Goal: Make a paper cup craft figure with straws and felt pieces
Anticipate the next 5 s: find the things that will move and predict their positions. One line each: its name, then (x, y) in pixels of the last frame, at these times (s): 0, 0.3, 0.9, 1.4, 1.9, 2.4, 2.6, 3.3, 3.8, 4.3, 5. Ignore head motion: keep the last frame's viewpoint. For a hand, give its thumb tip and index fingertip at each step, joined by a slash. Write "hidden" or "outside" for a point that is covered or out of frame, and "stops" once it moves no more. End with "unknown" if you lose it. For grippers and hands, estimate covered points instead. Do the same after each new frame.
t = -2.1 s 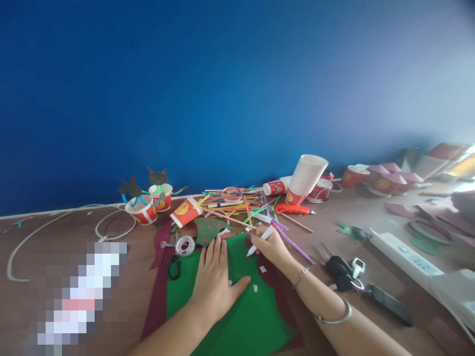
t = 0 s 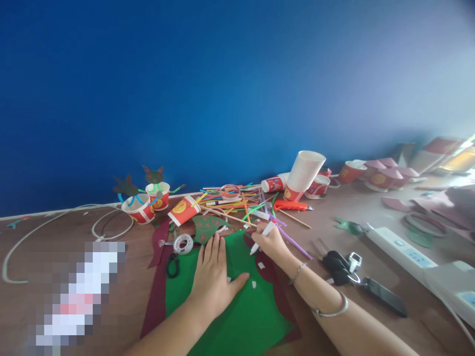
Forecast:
right hand: (255, 237)/(263, 239) (254, 238)/(264, 240) (253, 238)/(262, 241) (253, 235)/(260, 239) (255, 236)/(262, 239) (254, 234)/(263, 239) (253, 228)/(260, 236) (250, 232)/(259, 238) (250, 231)/(258, 238) (247, 227)/(256, 237) (248, 227)/(256, 236)

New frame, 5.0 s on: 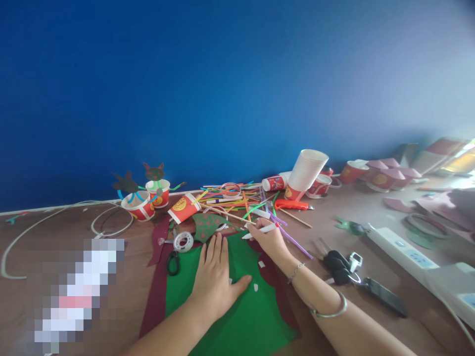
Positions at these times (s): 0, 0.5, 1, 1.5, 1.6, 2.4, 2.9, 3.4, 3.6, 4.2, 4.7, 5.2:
right hand: (248, 225)/(257, 235) (252, 230)/(259, 237) (250, 224)/(258, 234) (251, 230)/(259, 236) (251, 230)/(260, 236) (249, 225)/(258, 235) (250, 227)/(259, 235) (249, 226)/(258, 236) (250, 229)/(259, 236) (254, 234)/(261, 237) stops

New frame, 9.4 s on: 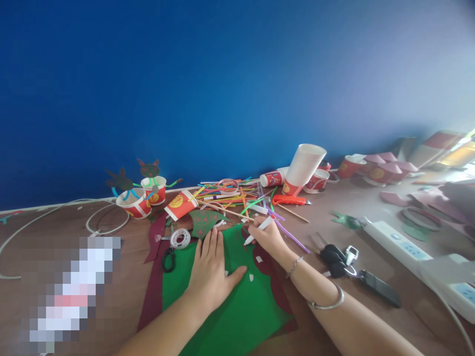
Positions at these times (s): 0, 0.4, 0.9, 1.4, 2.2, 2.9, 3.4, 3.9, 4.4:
white marker pen: (258, 231) (258, 232) (259, 232) (261, 229) (276, 224) (282, 222) (268, 218) (246, 243) (260, 229)
right hand: (251, 230)/(258, 233) (252, 232)/(259, 235) (252, 232)/(260, 234) (253, 224)/(260, 231) (263, 211)/(260, 214) (271, 211)/(271, 210) (269, 224)/(264, 213) (237, 246)/(235, 240) (254, 219)/(253, 230)

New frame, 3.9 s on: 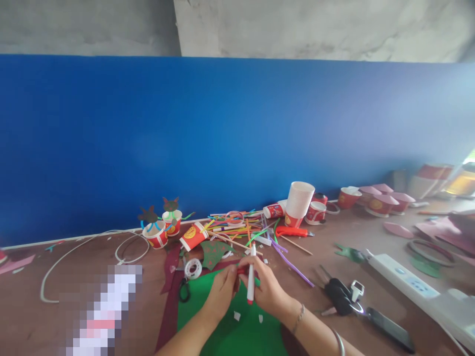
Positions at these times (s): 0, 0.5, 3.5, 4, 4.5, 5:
white marker pen: (252, 274) (264, 260) hidden hidden hidden hidden
black-handled scissors: (185, 285) (185, 285) (176, 272) (192, 264) (211, 254) (233, 262)
white tape roll: (193, 268) (193, 268) (193, 268) (197, 265) (200, 261) (198, 265)
right hand: (244, 277)/(241, 271) (258, 250)/(258, 261) (182, 290)/(178, 280) unknown

